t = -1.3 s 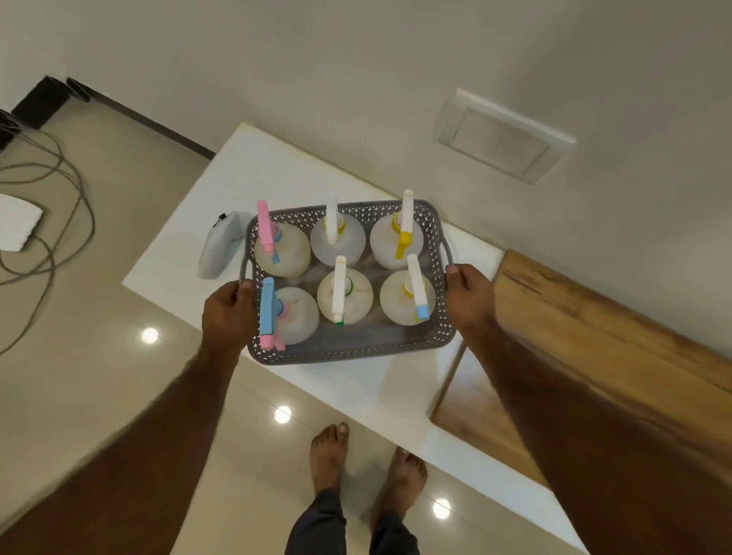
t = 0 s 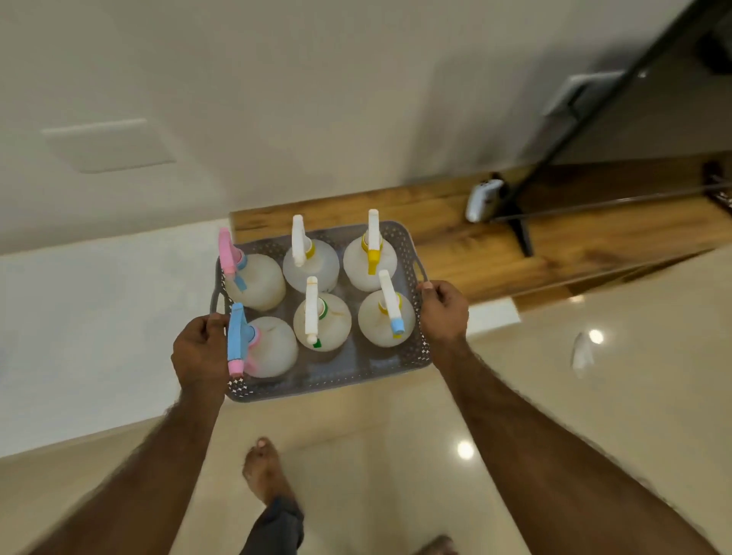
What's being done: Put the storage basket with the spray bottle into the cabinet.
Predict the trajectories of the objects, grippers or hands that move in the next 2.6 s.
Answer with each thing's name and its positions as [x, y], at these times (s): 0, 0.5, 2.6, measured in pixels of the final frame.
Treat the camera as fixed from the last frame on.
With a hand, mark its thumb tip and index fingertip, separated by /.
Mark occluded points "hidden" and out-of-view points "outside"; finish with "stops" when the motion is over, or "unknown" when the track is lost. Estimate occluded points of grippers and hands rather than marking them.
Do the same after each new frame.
gray plastic basket with spray bottles: [324, 311] [565, 401] [524, 277]
left hand: [219, 323]/[230, 326] [476, 387]/[487, 396] unknown
right hand: [427, 286]/[418, 290] [681, 401]/[666, 403] [574, 294]/[570, 286]

